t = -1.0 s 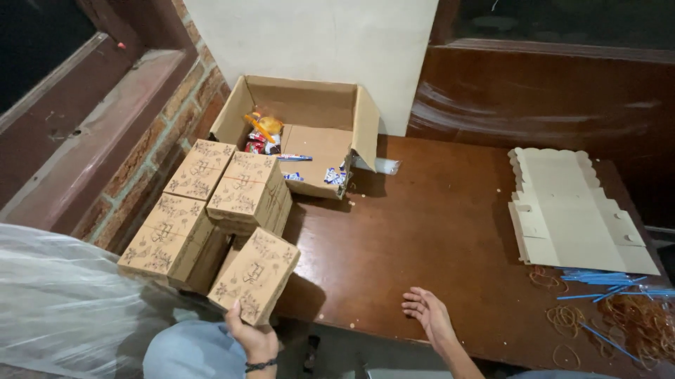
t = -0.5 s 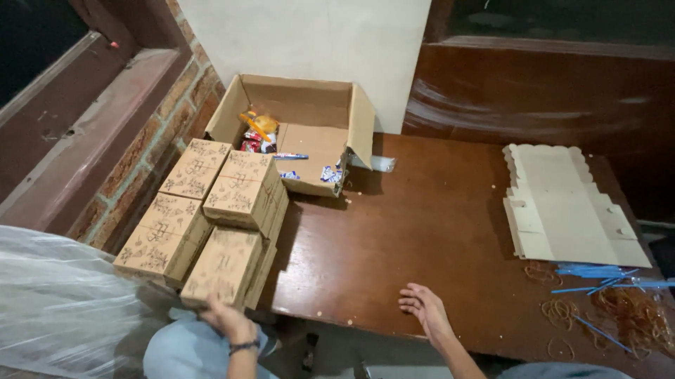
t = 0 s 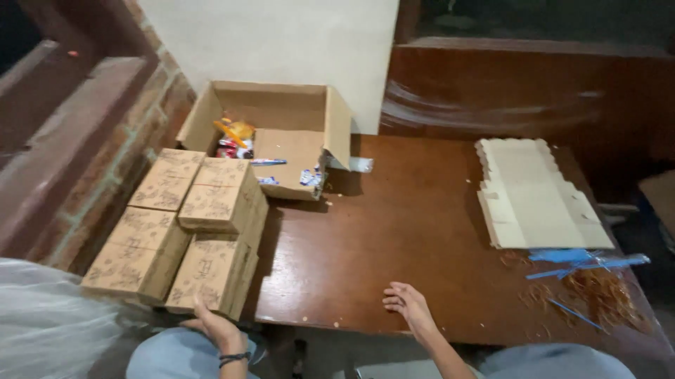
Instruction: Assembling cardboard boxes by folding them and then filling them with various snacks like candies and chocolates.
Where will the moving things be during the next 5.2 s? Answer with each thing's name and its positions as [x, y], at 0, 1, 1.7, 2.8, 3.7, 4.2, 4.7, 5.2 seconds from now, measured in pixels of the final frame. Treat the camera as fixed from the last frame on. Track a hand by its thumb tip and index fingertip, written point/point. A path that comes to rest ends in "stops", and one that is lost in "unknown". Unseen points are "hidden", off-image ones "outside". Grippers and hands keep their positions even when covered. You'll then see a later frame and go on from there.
flat scalloped cardboard box blank: [532, 196] [532, 196] [531, 193] [548, 163] [378, 243] stops
left hand: [197, 300]/[191, 316] [354, 258]/[344, 236] [353, 257]/[343, 235] [356, 255]/[346, 234] [319, 280]/[307, 267] [332, 287]/[315, 273] [336, 290]/[332, 290] [332, 288]/[331, 277]
right hand: [396, 285]/[390, 284] [491, 230]/[534, 222] [502, 236]/[519, 233] [556, 205]/[549, 197] [416, 291]/[417, 272] [416, 292]/[442, 286] [414, 295]/[446, 284] [422, 292]/[432, 291]

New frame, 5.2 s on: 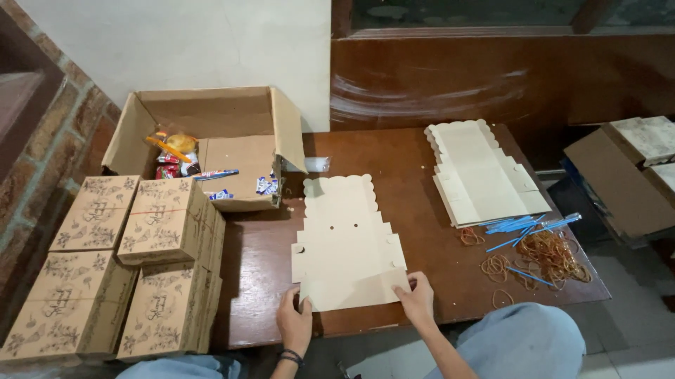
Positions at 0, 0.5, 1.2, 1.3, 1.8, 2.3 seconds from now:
left hand: [306, 300]/[303, 288] [338, 310]/[325, 280] [324, 275]/[323, 280] [325, 276]/[322, 280] [329, 285]/[325, 276] [329, 304]/[329, 295]
right hand: [394, 286]/[404, 284] [368, 303]/[374, 275] [377, 272]/[380, 274] [376, 271]/[380, 274] [378, 279]/[379, 276] [380, 299]/[380, 295]

